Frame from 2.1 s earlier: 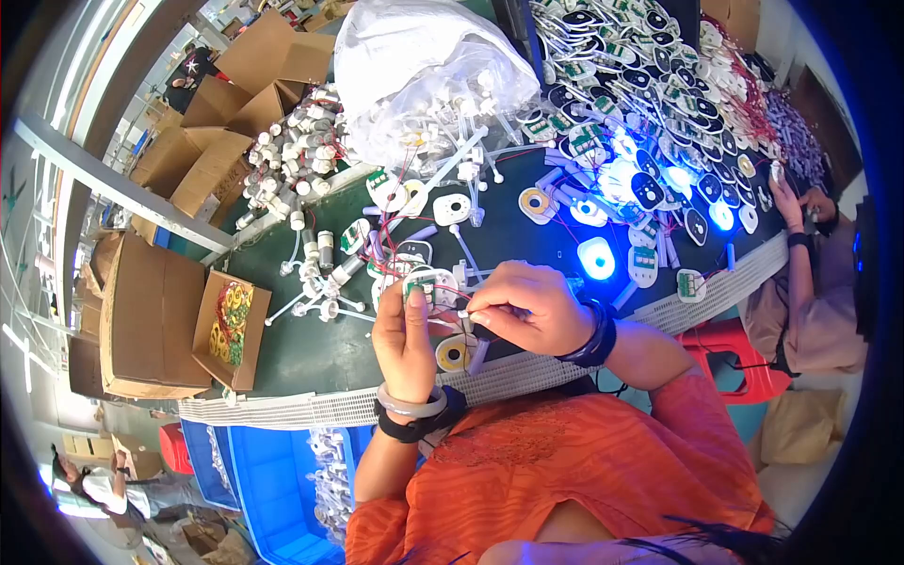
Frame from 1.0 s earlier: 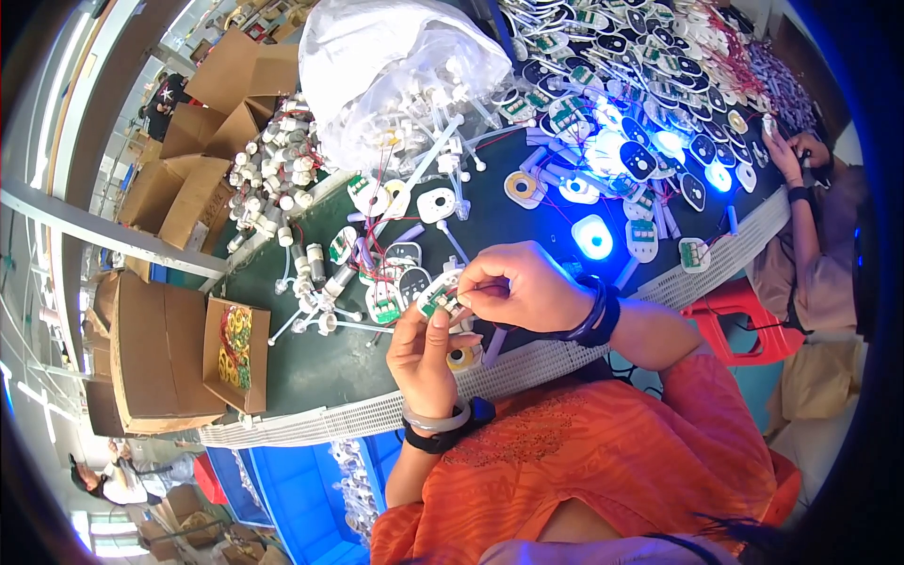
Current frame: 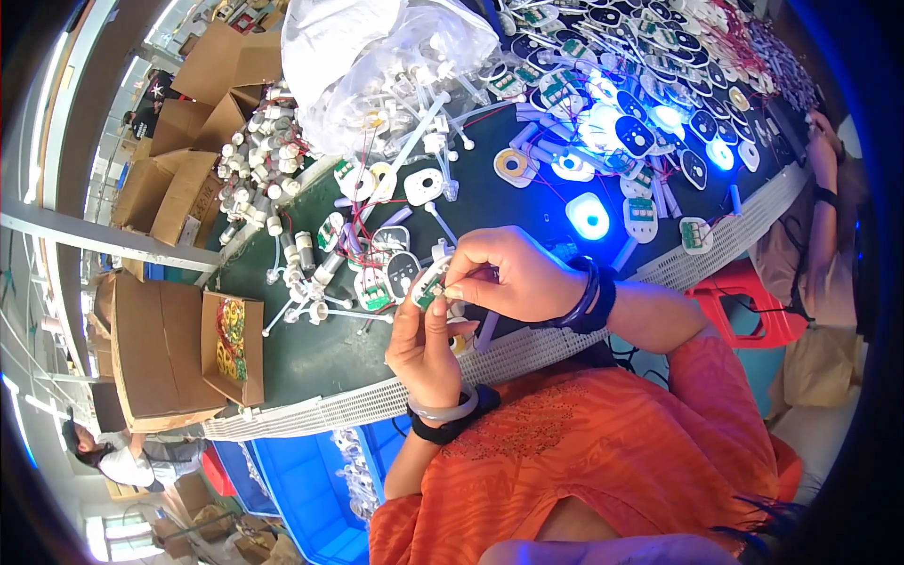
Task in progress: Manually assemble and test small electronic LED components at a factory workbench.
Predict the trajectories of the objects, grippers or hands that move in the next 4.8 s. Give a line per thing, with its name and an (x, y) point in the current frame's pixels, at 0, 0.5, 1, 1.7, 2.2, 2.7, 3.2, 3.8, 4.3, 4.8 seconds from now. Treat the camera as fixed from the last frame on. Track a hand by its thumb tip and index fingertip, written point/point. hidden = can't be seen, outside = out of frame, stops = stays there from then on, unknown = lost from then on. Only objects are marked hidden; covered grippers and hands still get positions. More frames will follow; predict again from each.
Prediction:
white circuit panel with wired pump and LED: (429, 285) (424, 278) (426, 280) (425, 289) (416, 278) (318, 221) (221, 197) (200, 350) (195, 512) (310, 469)
left hand: (437, 301)/(426, 274) (421, 296)/(404, 272) (426, 302)/(409, 277) (423, 308)/(410, 285) (405, 296)/(397, 274) (277, 278)/(269, 247) (131, 335)/(129, 281) (165, 372)/(164, 359) (151, 497)/(177, 499) (344, 446)/(341, 453)
right hand: (458, 291)/(460, 286) (456, 283)/(447, 281) (459, 285)/(447, 286) (458, 296)/(446, 294) (457, 293)/(442, 289) (480, 320)/(454, 289) (414, 258)/(404, 258) (385, 379)/(301, 364) (403, 364)/(374, 365) (436, 344)/(420, 345)

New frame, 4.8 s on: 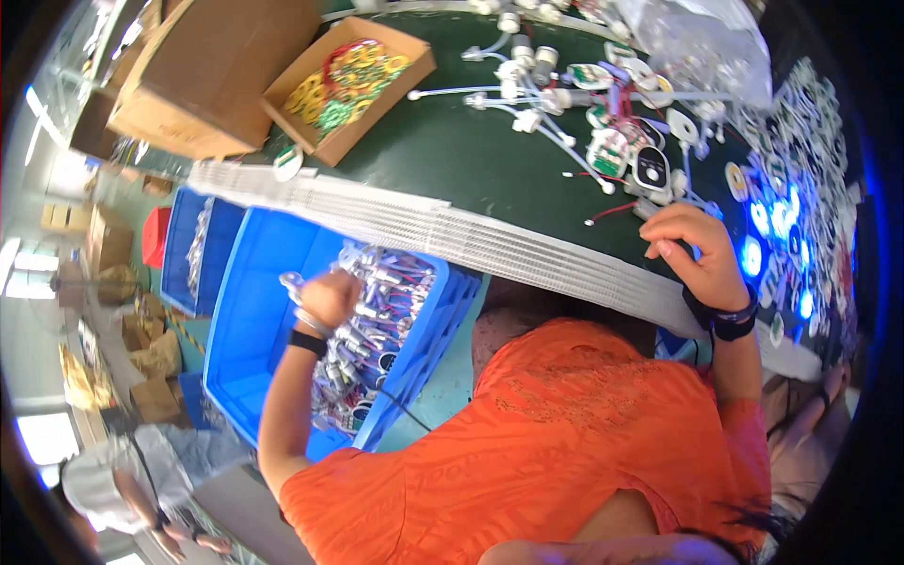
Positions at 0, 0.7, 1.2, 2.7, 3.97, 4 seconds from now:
white circuit panel with wired pump and LED: (650, 168) (650, 168) (650, 168) (645, 54) (683, 175) (684, 174)
small pump motor with clear tubes: (648, 210) (648, 210) (634, 210) (682, 242) stops
left hand: (360, 284)/(349, 290) (407, 296)/(405, 296) (397, 193)/(407, 198) (622, 52)/(618, 16) (684, 175)/(681, 152) (685, 176)/(682, 156)
right hand: (661, 245)/(649, 236) (706, 219)/(699, 210) (646, 249)/(645, 235) (711, 194)/(716, 167) (715, 204)/(714, 199) (715, 205)/(714, 199)

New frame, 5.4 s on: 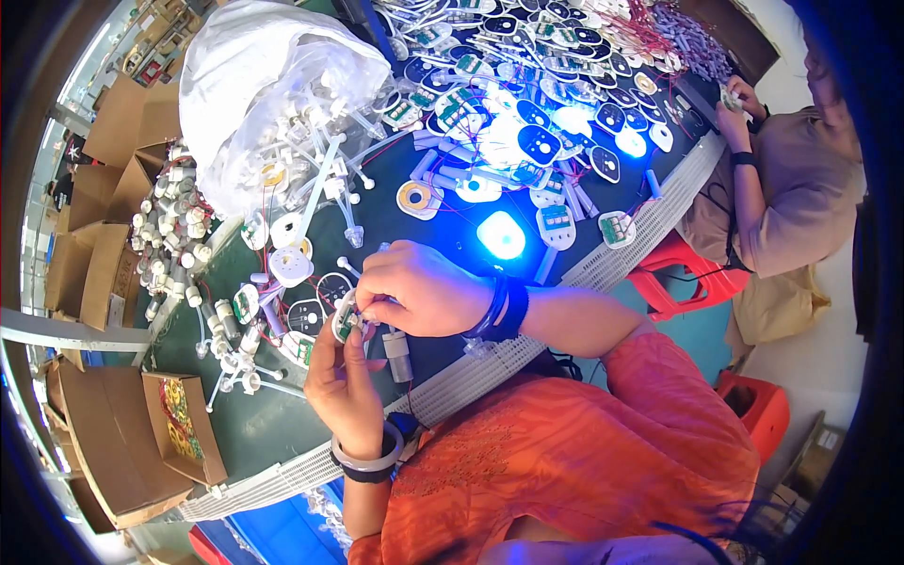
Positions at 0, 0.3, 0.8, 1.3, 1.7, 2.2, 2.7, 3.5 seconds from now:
white circuit panel with wired pump and LED: (346, 316) (349, 313) (344, 320) (341, 311) (341, 317) (356, 369) (357, 362) (325, 351)
left hand: (353, 332)/(340, 307) (355, 328)/(345, 304) (349, 338)/(335, 312) (340, 336)/(326, 310) (341, 340)/(328, 318) (358, 390)/(347, 375) (369, 380)/(352, 357) (332, 361)/(328, 339)
right hand: (373, 310)/(377, 308) (373, 309)/(376, 306) (367, 327)/(372, 320) (372, 321)/(368, 315) (374, 325)/(364, 321) (388, 375)/(377, 372) (388, 366)/(379, 363) (371, 304)/(355, 291)

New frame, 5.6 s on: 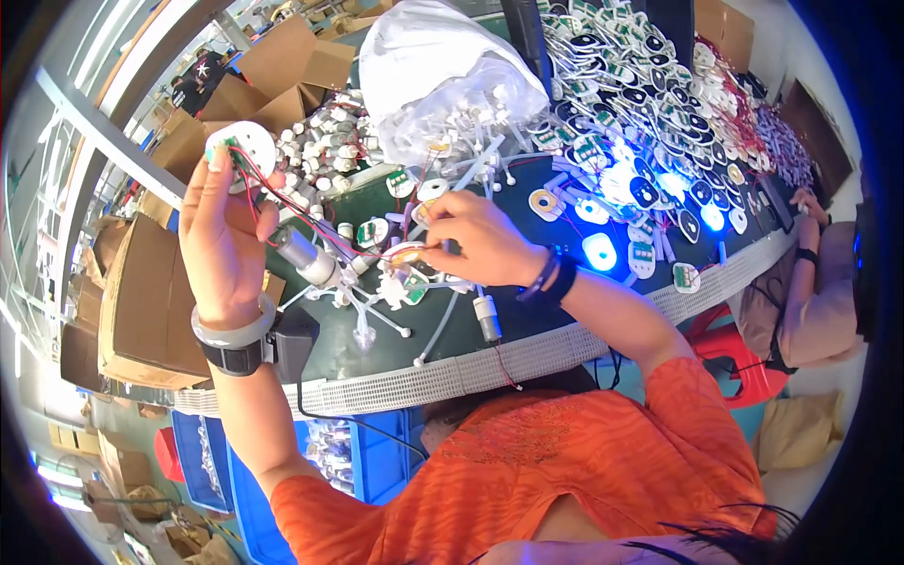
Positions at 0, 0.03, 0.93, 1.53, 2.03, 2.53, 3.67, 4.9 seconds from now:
white circuit panel with wired pump and LED: (242, 153) (241, 160) (171, 272) (158, 369) (225, 366) (245, 284) (218, 251) (210, 516)
black-faced panel with wired parts: hidden hidden (492, 214) (475, 229) stops
left hand: (217, 155)/(243, 133) (215, 163)/(238, 141) (134, 290)/(158, 243) (122, 387)/(139, 346) (188, 378)/(211, 347) (218, 286)/(234, 264) (199, 241)/(218, 249) (200, 529)/(204, 514)
right hand: (429, 259)/(441, 251) (432, 256)/(444, 248) (494, 182)/(498, 185) (559, 315)/(538, 274) (602, 358)/(593, 322) (601, 320)/(595, 297) (610, 332)/(597, 304) (644, 304)/(635, 292)

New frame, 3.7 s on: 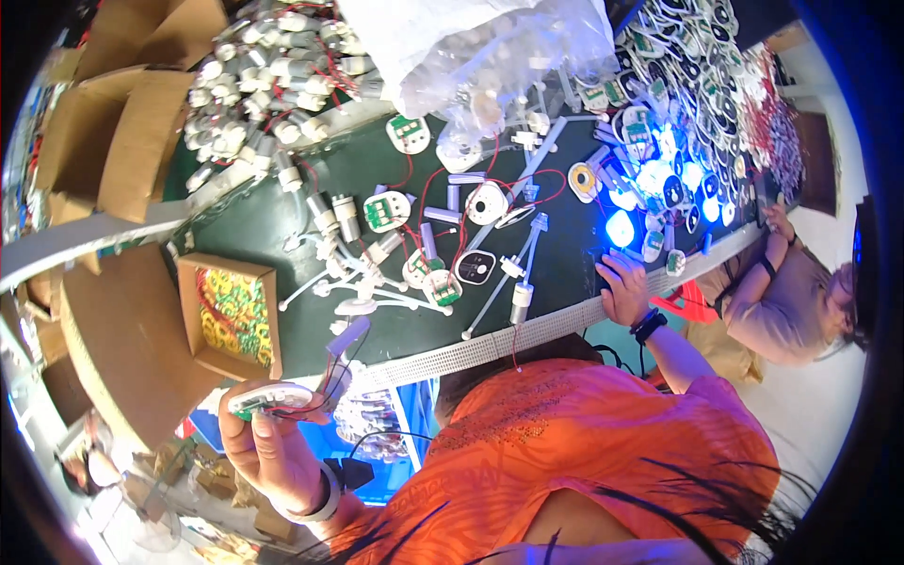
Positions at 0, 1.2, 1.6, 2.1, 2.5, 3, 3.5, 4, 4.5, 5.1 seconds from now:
white circuit panel with wired pump and LED: (271, 401) (373, 545) outside outside outside outside outside outside outside outside
left hand: (251, 417)/(258, 386) (372, 557)/(366, 546) outside/(414, 564) outside outside outside outside outside outside outside
right hand: (606, 291)/(601, 267) (632, 256)/(626, 243) (605, 189)/(596, 180) (430, 559)/(428, 552) outside outside outside outside (368, 550)/(367, 549) (383, 564)/(382, 564)

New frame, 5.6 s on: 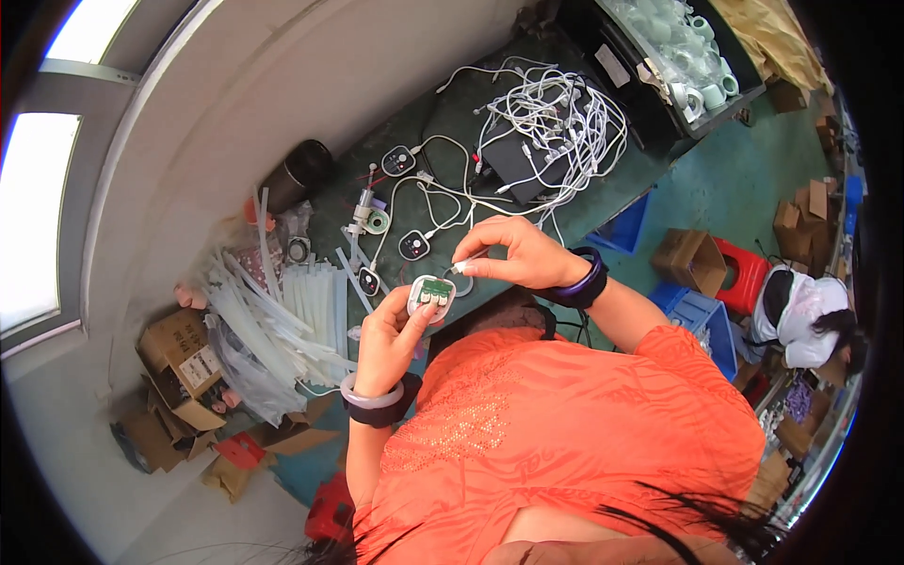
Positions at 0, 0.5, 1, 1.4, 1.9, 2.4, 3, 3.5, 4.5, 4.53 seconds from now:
white circuit panel with wired pump and LED: (431, 297) (449, 295) (463, 308) (461, 311) (465, 310) (455, 312) (454, 278) (457, 269) hidden hidden
white charging cable: (463, 264) (470, 262) (481, 276) (478, 280) (481, 276) (451, 246) (468, 229) (467, 224) hidden hidden
left hand: (430, 305)/(431, 293) (447, 304)/(446, 290) (462, 315)/(460, 305) (461, 317)/(462, 303) (467, 319)/(456, 298) (463, 304)/(446, 268) (394, 327)/(387, 332) (388, 337)/(370, 320) (419, 475)/(417, 471) (418, 478)/(417, 475)
right hand: (469, 273)/(461, 264) (475, 276)/(471, 268) (488, 290)/(479, 283) (484, 296)/(476, 288) (478, 307)/(468, 295) (473, 301)/(461, 292) (464, 272)/(463, 266) (471, 262)/(464, 242) (408, 435)/(399, 427) (399, 439)/(391, 431)

